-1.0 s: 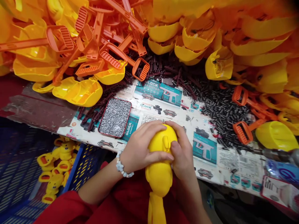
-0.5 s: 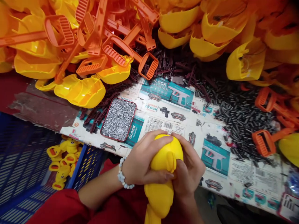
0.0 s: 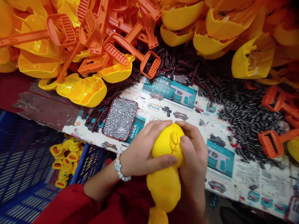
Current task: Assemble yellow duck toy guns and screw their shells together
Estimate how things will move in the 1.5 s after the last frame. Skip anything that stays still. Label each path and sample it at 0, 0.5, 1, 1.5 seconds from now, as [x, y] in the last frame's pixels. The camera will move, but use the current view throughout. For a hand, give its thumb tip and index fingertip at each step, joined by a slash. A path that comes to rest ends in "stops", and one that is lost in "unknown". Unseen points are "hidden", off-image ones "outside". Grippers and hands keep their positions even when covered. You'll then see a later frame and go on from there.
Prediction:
yellow duck toy gun: [165, 171] [159, 173] stops
left hand: [181, 169]/[176, 127] [173, 173]/[169, 130] [173, 164]/[175, 140] [177, 162]/[175, 139]
right hand: [179, 139]/[176, 128] [169, 151]/[167, 135] [169, 148]/[173, 140] unknown

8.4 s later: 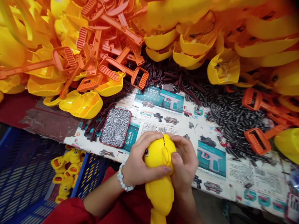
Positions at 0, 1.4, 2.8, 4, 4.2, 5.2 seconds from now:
yellow duck toy gun: [160, 174] [167, 130] [139, 181] [159, 147] [160, 141] [168, 140]
left hand: [172, 170]/[163, 135] [169, 82]/[171, 83] unknown
right hand: [172, 150]/[172, 139] [179, 77]/[171, 86] [131, 196]/[154, 145] [168, 131]/[160, 131] [165, 121]/[160, 130] [202, 118]/[178, 123]

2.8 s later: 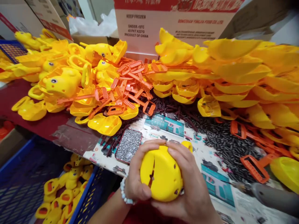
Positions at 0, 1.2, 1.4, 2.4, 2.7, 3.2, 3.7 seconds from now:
yellow duck toy gun: [162, 171] [169, 162] [169, 159] [176, 155] [219, 199] [199, 192] [213, 204]
left hand: [153, 200]/[159, 151] [171, 191]/[155, 143] [172, 173]/[157, 143] [165, 176]/[153, 137] outside/[193, 156] outside/[204, 164] outside/[216, 180]
right hand: [155, 187]/[169, 151] [175, 148]/[168, 150] [172, 141]/[168, 150] [197, 140]/[182, 143] [263, 193]/[245, 166] outside/[218, 175] unknown

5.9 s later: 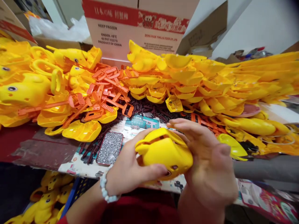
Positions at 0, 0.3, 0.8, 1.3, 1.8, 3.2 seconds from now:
yellow duck toy gun: [164, 156] [157, 174] [158, 167] [163, 156] [149, 161] [156, 162]
left hand: [175, 177]/[165, 135] [165, 163]/[163, 143] [147, 165]/[149, 138] [142, 185]/[136, 141] [139, 158]/[139, 141] [155, 188]/[145, 149]
right hand: [214, 143]/[177, 130] [181, 137]/[163, 135] [164, 174]/[174, 141] [166, 193]/[168, 182] [147, 158]/[149, 144] [153, 160]/[153, 155]

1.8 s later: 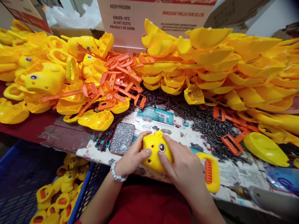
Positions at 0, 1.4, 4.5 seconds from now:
yellow duck toy gun: [164, 156] [172, 157] [171, 164]
left hand: [153, 151]/[152, 134] [171, 185]/[159, 143] [165, 191]/[164, 153]
right hand: [162, 153]/[163, 137] [169, 155]/[170, 150] [169, 160]/[169, 158]

